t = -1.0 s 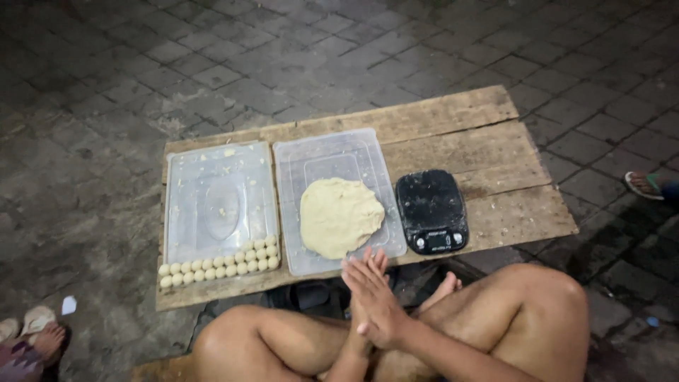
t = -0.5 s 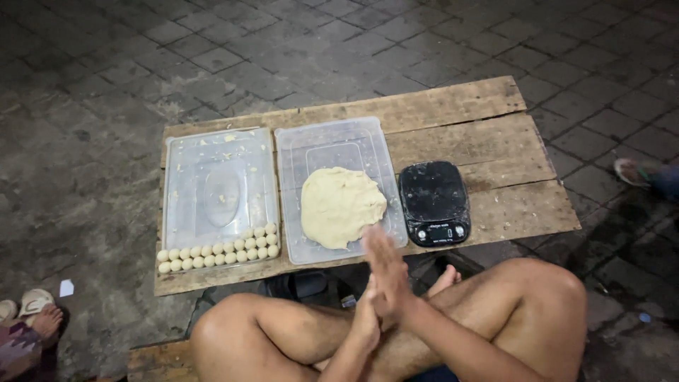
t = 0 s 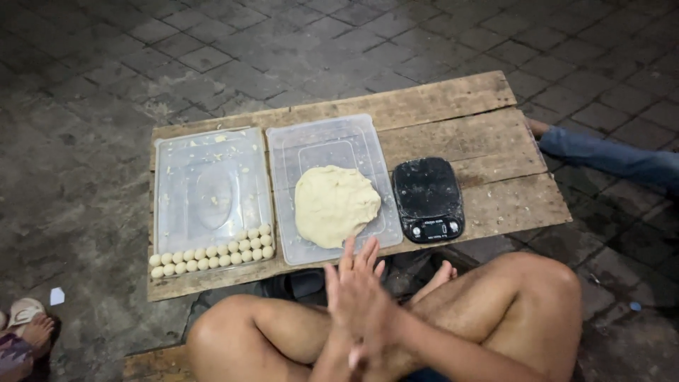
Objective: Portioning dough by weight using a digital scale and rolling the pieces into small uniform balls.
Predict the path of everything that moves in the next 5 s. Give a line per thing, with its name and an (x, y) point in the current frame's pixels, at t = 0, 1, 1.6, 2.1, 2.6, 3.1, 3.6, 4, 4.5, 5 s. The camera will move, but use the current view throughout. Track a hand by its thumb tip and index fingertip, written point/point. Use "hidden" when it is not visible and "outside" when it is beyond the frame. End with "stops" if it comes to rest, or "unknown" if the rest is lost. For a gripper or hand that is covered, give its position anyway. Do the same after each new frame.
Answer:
small round dough ball: hidden (361, 278) hidden hidden hidden (235, 228) stops
small torn piece of dough: hidden hidden hidden hidden hidden hidden (378, 193) (376, 191) (413, 189) (435, 178)
left hand: (355, 280)/(380, 271) (343, 260)/(358, 268) (214, 217)/(227, 221) (231, 214)/(238, 225) (233, 214)/(226, 205) (363, 223)/(349, 188) (368, 225)/(361, 192) stops
right hand: (330, 268)/(357, 244) (366, 262)/(369, 227) (381, 229)/(374, 240) (377, 230)/(372, 240) (371, 228)/(372, 215) (362, 199)/(375, 184) (383, 200)/(383, 193) (371, 197)/(376, 187) (416, 188)/(417, 180) (439, 176)/(437, 168)

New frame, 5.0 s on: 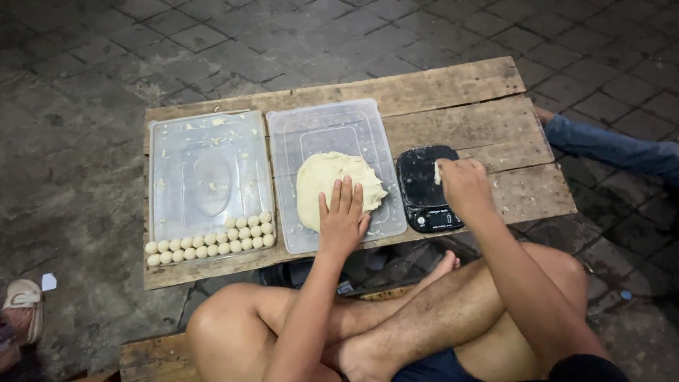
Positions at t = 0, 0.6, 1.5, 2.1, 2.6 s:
small torn piece of dough: (437, 173) (436, 181) (438, 180) (440, 179) (382, 233)
left hand: (369, 216)/(360, 184) (369, 215)/(360, 183) (370, 215)/(360, 184) (358, 210)/(349, 186) (356, 240)/(367, 224)
right hand: (441, 170)/(439, 162) (440, 182)/(446, 173) (457, 168)/(457, 162) (438, 190)/(448, 177) (388, 242)/(388, 220)

